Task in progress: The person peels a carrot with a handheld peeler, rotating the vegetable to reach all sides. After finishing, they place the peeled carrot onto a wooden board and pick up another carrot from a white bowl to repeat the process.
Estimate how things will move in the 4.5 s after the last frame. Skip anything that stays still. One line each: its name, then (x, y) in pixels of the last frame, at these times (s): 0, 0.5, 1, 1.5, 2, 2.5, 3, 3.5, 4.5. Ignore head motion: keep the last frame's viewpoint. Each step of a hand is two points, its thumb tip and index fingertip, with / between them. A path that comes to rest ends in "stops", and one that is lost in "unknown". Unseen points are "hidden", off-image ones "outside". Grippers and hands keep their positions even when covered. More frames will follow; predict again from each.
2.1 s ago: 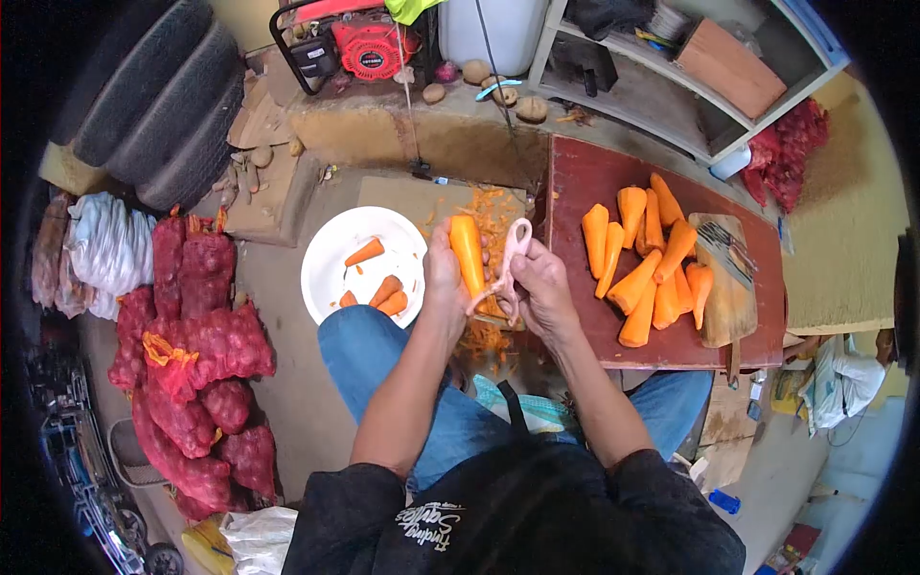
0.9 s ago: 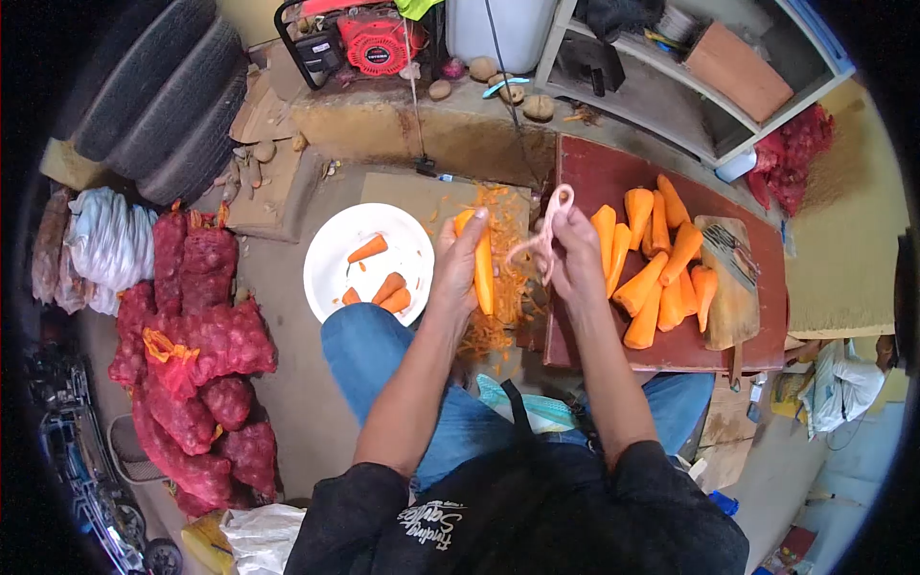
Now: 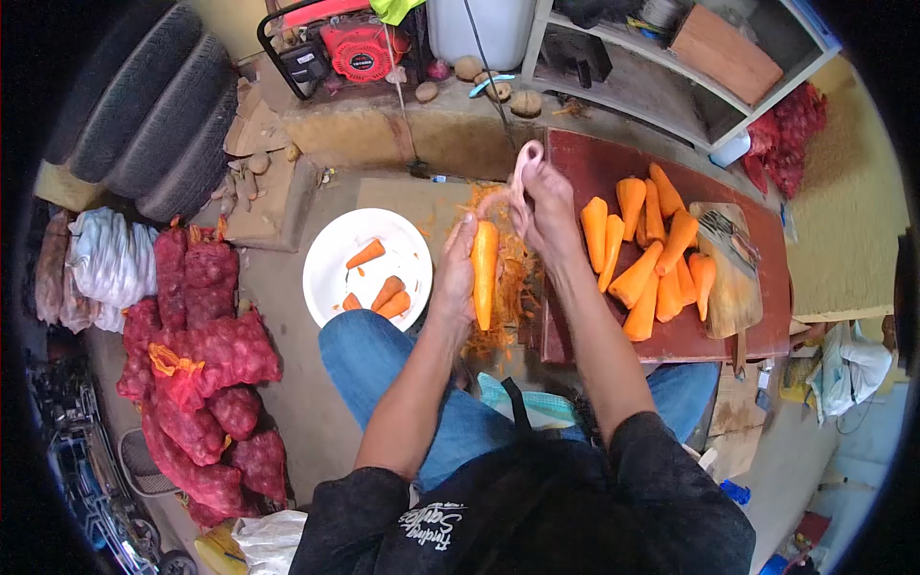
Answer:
pink handheld peeler: (516, 191) (509, 277) (527, 179) (510, 269) (501, 269) (498, 230) (534, 237) (506, 258) (532, 246)
long tapered carrot: (484, 272) (480, 260) (485, 270) (478, 258) (462, 254) (470, 263) (471, 261) (475, 259) (462, 258)
left hand: (466, 215)/(489, 228) (455, 211)/(485, 216) (467, 213)/(490, 229) (452, 210)/(472, 218) (429, 213)/(465, 210) (443, 210)/(480, 222) (441, 210)/(470, 220) (449, 210)/(479, 217) (436, 208)/(464, 210)
right hand: (527, 168)/(522, 175) (519, 256)/(510, 250) (538, 160)/(534, 164) (517, 243)/(506, 238) (513, 241)/(496, 231) (510, 206)/(498, 206) (547, 214)/(540, 213) (518, 230)/(504, 232) (543, 226)/(536, 225)

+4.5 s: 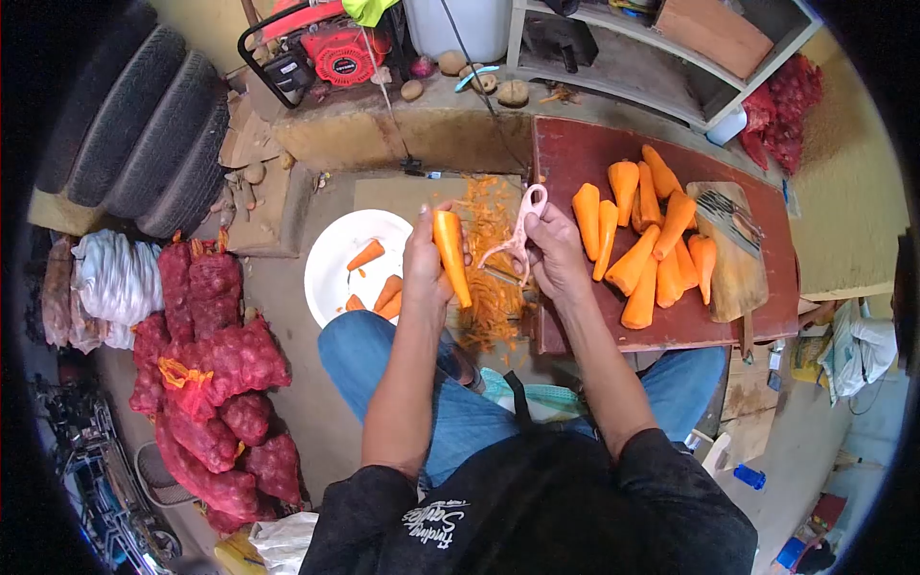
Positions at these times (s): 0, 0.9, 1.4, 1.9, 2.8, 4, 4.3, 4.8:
pink handheld peeler: (519, 237) (506, 264) (492, 227) (489, 209) (527, 173) (495, 230) (521, 169) (487, 269)
long tapered carrot: (451, 254) (464, 254) (467, 265) (467, 265) (473, 271) (471, 271) (472, 270) (462, 258)
left hand: (422, 207)/(451, 205) (433, 206)/(468, 213) (442, 207)/(476, 217) (438, 210)/(476, 213) (446, 211)/(478, 219) (445, 211)/(476, 219) (445, 213)/(480, 220) (434, 207)/(466, 212)
right hand: (528, 217)/(522, 216) (516, 243)/(507, 238) (502, 200)/(492, 201) (497, 185)/(492, 184) (543, 152)/(537, 156) (502, 209)/(492, 203) (533, 149)/(527, 151) (492, 247)/(481, 235)

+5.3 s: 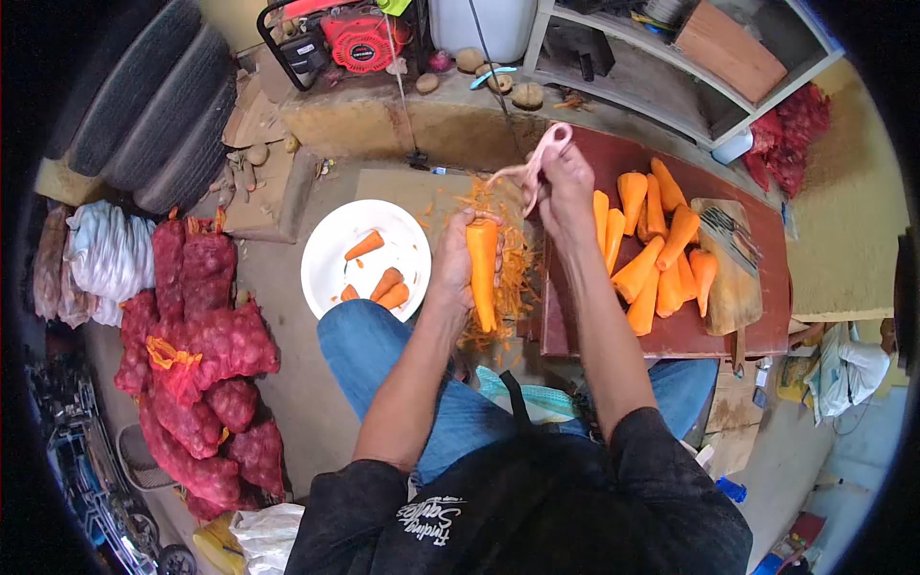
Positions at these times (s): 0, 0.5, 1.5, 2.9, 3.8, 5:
pink handheld peeler: (533, 168) (513, 265) (538, 201) (541, 186) (566, 335) (623, 332)
long tapered carrot: (483, 270) (481, 261) (492, 273) (489, 267) (523, 249) (623, 247)
left hand: (465, 209)/(496, 223) (455, 197)/(485, 214) (480, 206)/(503, 223) (466, 195)/(498, 219) (520, 199)/(519, 195) (632, 257)/(622, 211)
right hand: (550, 145)/(541, 150) (525, 247)/(513, 238) (552, 182)/(547, 181) (557, 168)/(553, 168) (566, 325)/(565, 320) (630, 323)/(629, 319)

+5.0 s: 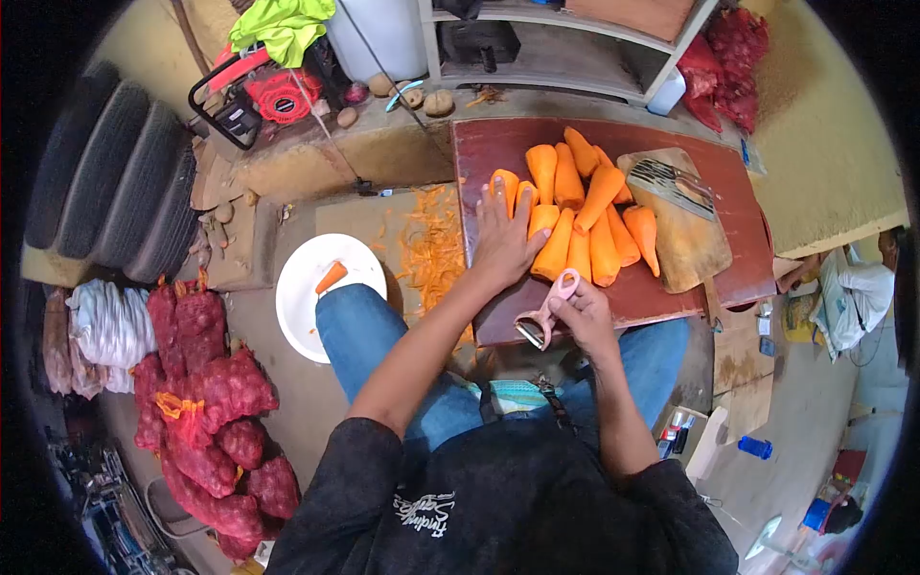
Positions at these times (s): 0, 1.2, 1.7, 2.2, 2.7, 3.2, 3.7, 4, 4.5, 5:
pink handheld peeler: (548, 309) (448, 284) (452, 279) (444, 280) (448, 276) (433, 289) (449, 278) (445, 282) (426, 277) (387, 246)
thick blunt carrot: hidden hidden hidden hidden (296, 269) (340, 244) (374, 240) (370, 234) (356, 242) (361, 240)
left hand: (547, 232)/(525, 189) (291, 230)/(289, 217) (329, 324)/(324, 320) (332, 324)/(313, 317) (293, 268)/(294, 253) (338, 228)/(356, 223) (391, 223)/(388, 215) (385, 216)/(380, 207) (360, 214)/(380, 201) (348, 209)/(385, 212)
right hand: (553, 299)/(552, 295) (455, 256)/(445, 259) (455, 252)/(446, 250) (448, 252)/(438, 254) (449, 250)/(440, 250) (434, 275)/(438, 266) (449, 267)/(456, 258) (444, 274)/(449, 265) (426, 264)/(431, 256) (382, 230)/(388, 219)

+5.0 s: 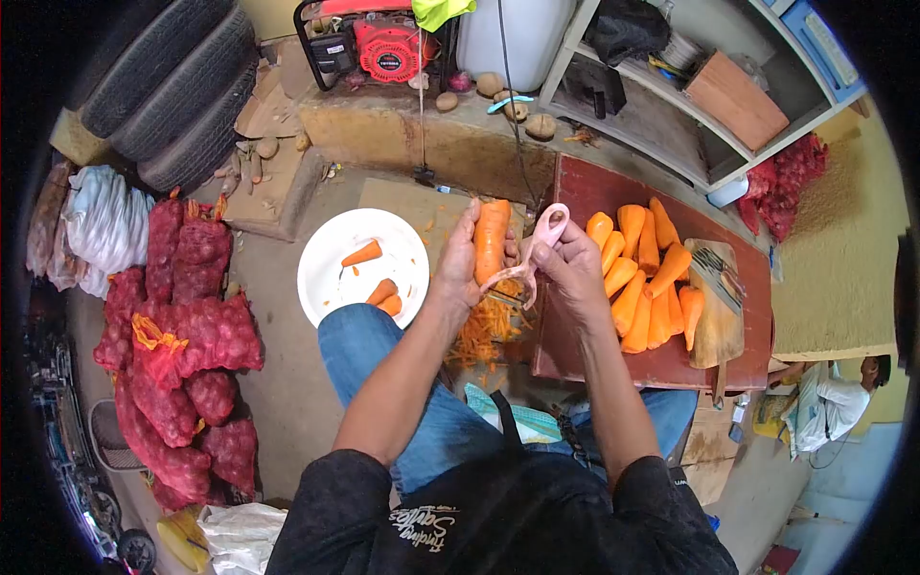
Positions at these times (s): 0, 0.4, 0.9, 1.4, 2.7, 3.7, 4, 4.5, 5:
pink handheld peeler: (529, 262) (515, 252) (575, 190) (550, 204) (546, 211) (561, 221) (532, 251) (547, 258) (539, 198)
thick blunt carrot: (490, 241) (498, 249) (503, 262) (497, 261) (499, 265) (490, 252) (495, 256) (485, 249) (498, 256)
left hand: (470, 201)/(504, 219) (479, 207)/(508, 214) (487, 218)/(513, 233) (484, 214)/(510, 226) (485, 216)/(512, 233) (468, 210)/(499, 223) (480, 209)/(507, 225) (467, 205)/(492, 221) (483, 210)/(506, 226)
right hand: (535, 245)/(536, 235) (524, 232)/(513, 216) (588, 172)/(585, 173) (564, 186)/(557, 186) (562, 193)/(552, 190) (576, 204)/(570, 201) (544, 232)/(537, 224) (562, 241)/(557, 230) (552, 179)/(547, 180)

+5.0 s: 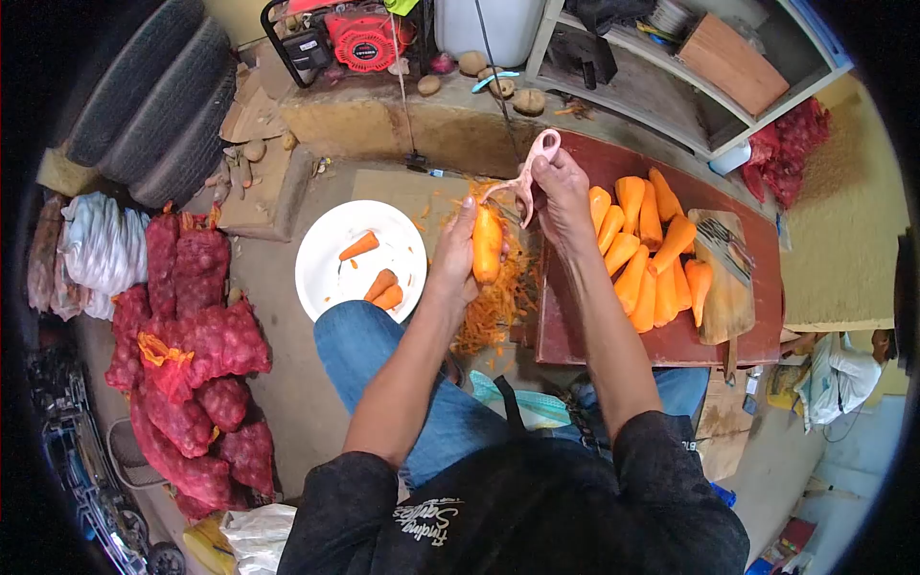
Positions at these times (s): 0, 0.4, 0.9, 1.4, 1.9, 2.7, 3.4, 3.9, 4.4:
pink handheld peeler: (526, 178) (551, 215) (498, 196) (548, 180) (521, 208) (517, 237) (513, 234) (546, 248) (547, 185)
right hand: (539, 157)/(534, 158) (563, 195)/(555, 192) (508, 171)/(500, 168) (562, 157)/(556, 158) (537, 187)/(524, 187) (527, 208)/(520, 196) (524, 208)/(519, 205) (563, 230)/(554, 215) (562, 167)/(558, 165)

